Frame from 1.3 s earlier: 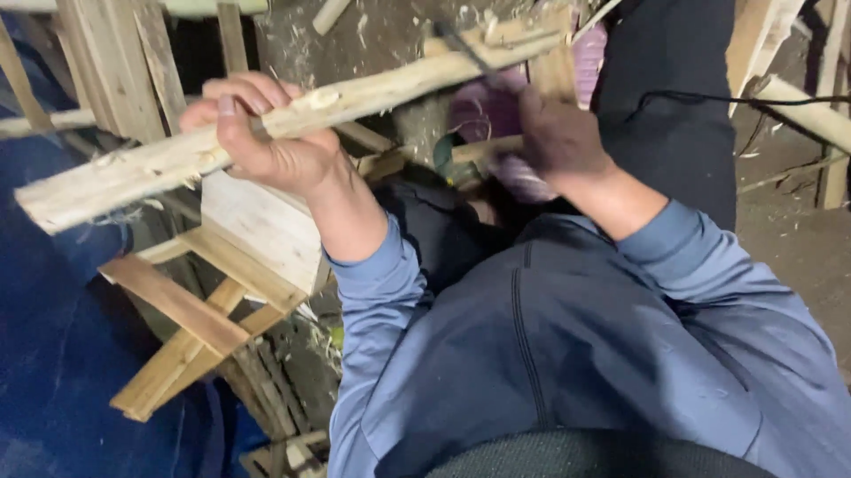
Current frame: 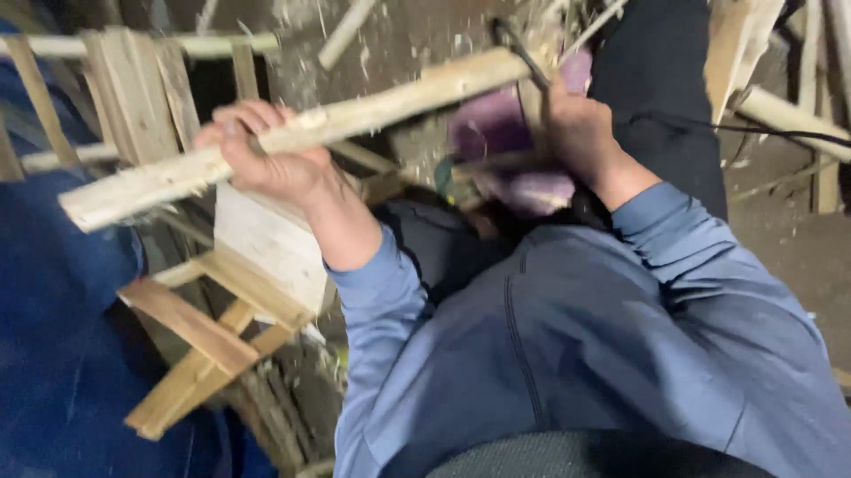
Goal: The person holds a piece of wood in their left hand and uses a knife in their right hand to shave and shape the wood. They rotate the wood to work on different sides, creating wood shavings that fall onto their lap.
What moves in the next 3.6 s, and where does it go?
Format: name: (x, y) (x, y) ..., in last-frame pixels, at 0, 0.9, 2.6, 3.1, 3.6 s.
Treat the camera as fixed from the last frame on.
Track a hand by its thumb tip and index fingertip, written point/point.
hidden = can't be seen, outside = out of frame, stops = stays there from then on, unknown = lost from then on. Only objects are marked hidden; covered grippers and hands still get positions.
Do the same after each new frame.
long pale wooden stick: (303, 131) (249, 111) hidden hidden (336, 100)
dark curved knife: (527, 58) (502, 51) (488, 73) (516, 56) (544, 54)
left hand: (227, 121)/(238, 143) (223, 92)/(212, 91) unknown
right hand: (556, 106)/(559, 93) (503, 105)/(506, 59) (528, 106)/(523, 99) (544, 99)/(549, 96) (557, 100)/(562, 68)

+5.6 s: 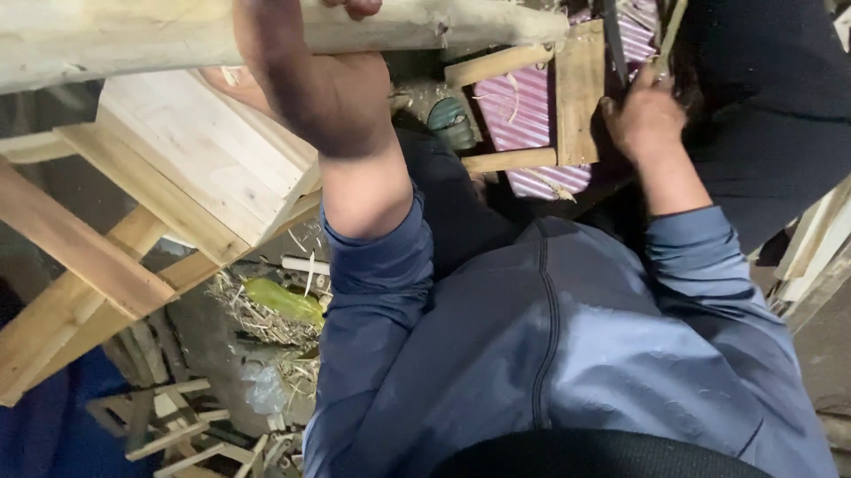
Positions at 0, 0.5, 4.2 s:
long pale wooden stick: (306, 27) outside (487, 76)
dark curved knife: (616, 50) (551, 59) (608, 39)
left hand: outside/(320, 1) outside (481, 33)/(427, 68)
right hand: (603, 101)/(649, 70) (588, 149)/(584, 109) (605, 132)/(614, 110)

